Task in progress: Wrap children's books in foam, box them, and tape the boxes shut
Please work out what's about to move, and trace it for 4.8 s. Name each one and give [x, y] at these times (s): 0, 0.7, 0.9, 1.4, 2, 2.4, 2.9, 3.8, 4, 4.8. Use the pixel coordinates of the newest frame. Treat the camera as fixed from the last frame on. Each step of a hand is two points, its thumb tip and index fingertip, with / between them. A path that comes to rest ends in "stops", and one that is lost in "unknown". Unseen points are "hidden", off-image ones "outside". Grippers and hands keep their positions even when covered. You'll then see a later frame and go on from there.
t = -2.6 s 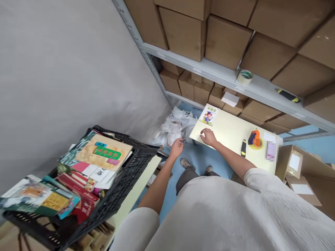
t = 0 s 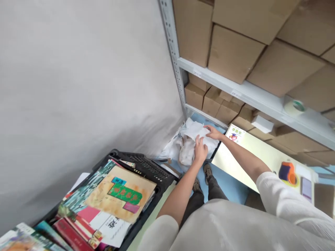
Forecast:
white foam sheet: [196, 131] [230, 158] [234, 160] [230, 159] [225, 157] [224, 156] [225, 156] [223, 156] stops
left hand: [204, 145]/[204, 138] [230, 162]/[232, 155] [232, 166]/[232, 155] [231, 174]/[235, 157] [232, 162]/[233, 153] [232, 163]/[233, 152] [231, 160]/[230, 153] [229, 165]/[229, 152] stops
right hand: [206, 135]/[202, 128] [246, 162]/[240, 152] [248, 163]/[243, 156] [237, 170]/[241, 161] [244, 162]/[243, 158] [245, 158]/[242, 157] [245, 160]/[242, 158] [240, 164]/[244, 157] [241, 164]/[245, 157] [233, 146]/[239, 145]

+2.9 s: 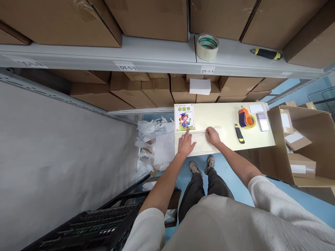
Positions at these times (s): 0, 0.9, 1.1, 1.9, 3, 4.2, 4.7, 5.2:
children's picture book: [184, 117] [184, 117] [184, 117] [184, 117] [182, 112] [201, 130] stops
right hand: [208, 133]/[205, 132] [205, 139]/[206, 130] [206, 139]/[207, 129] [191, 125]/[197, 121] [190, 118]/[192, 114] [210, 134]/[212, 132] [210, 137]/[210, 134] [217, 132]/[221, 131]

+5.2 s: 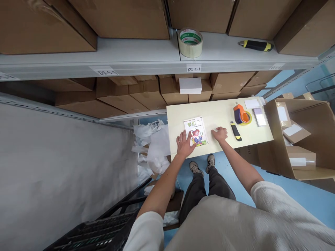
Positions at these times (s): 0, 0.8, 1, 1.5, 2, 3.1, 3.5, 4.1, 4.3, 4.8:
children's picture book: [196, 132] [201, 128] [200, 128] [201, 127] [200, 127] [189, 131] [206, 126] [212, 125] stops
white foam sheet: [181, 139] [182, 136] [182, 135] [182, 135] [182, 134] [182, 134] [197, 128] [202, 128] stops
black and yellow utility knife: [236, 131] [236, 131] [236, 131] [236, 131] [236, 131] [236, 131] [236, 131] [236, 131] [234, 128] [229, 127]
left hand: [196, 143]/[190, 132] [202, 139]/[197, 129] [201, 139]/[196, 129] [201, 138]/[205, 130] [204, 132]/[202, 129] [183, 136]/[183, 136] [201, 135]/[199, 128] [205, 134]/[204, 128] [205, 134]/[205, 128] [188, 135]/[190, 130]
right hand: [213, 131]/[217, 130] [211, 129]/[209, 127] [205, 132]/[203, 131] [211, 130]/[210, 127] unknown

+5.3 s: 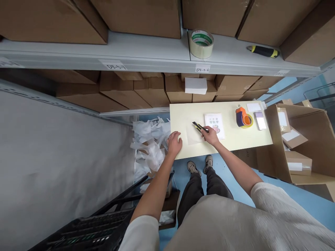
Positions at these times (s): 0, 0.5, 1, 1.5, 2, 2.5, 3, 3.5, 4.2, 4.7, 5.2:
black and yellow utility knife: [200, 128] [191, 126] [192, 136] [195, 147] [204, 138] [219, 132] [263, 71] [256, 57] [262, 58] stops
left hand: [179, 139]/[181, 134] [178, 140]/[182, 134] [179, 141]/[182, 136] [178, 142]/[183, 136] [182, 143]/[183, 136] [182, 144]/[183, 135] [181, 143]/[181, 134] [183, 141]/[182, 136] [186, 137]/[180, 130] [203, 136]/[204, 131] [207, 143]/[206, 134]
right hand: [200, 128]/[201, 130] [191, 127]/[193, 130] [194, 138]/[195, 142] [197, 149]/[199, 152] [204, 138]/[206, 143] [221, 129]/[218, 131] [266, 78]/[265, 74] [260, 63]/[255, 59] [220, 118]/[216, 115] [217, 130]/[221, 127] [219, 130]/[222, 127]

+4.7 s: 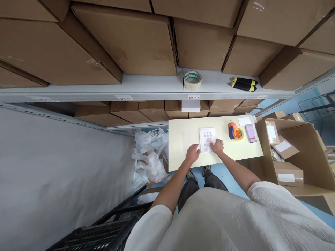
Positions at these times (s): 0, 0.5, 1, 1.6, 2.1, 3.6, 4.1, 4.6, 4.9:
children's picture book: [208, 139] [207, 140] [205, 139] [189, 143] [189, 143] [177, 133] [183, 135] stops
white foam sheet: [200, 140] [200, 141] [200, 140] [189, 143] [189, 143] [177, 133] [183, 135] stops
left hand: [198, 150]/[199, 145] [201, 156]/[201, 147] [196, 149]/[198, 146] [179, 148]/[178, 144] [183, 152]/[181, 146] [179, 148]/[179, 140] [188, 153]/[188, 145] [189, 180]/[185, 171] [175, 221]/[168, 212]
right hand: [211, 143]/[215, 140] [213, 143]/[216, 140] [213, 137]/[213, 138] [203, 145]/[201, 145] [197, 148]/[198, 147] [193, 140]/[192, 139] [203, 144]/[201, 143] [198, 164]/[196, 164] [180, 197]/[178, 198]

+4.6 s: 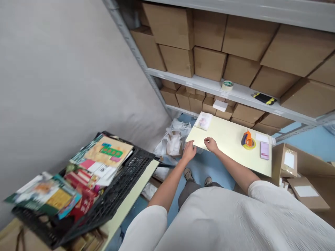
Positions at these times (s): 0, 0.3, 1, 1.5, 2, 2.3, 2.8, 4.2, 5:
flattened cardboard box: hidden [44, 247] [44, 247] [44, 247] [44, 247] [44, 250] outside [70, 219] [67, 225]
left hand: [194, 147]/[195, 141] [174, 161]/[174, 153] outside outside outside outside outside outside outside
right hand: [205, 142]/[204, 141] [185, 151]/[183, 151] outside outside outside outside outside [68, 226]/[73, 220] [52, 238]/[56, 231]

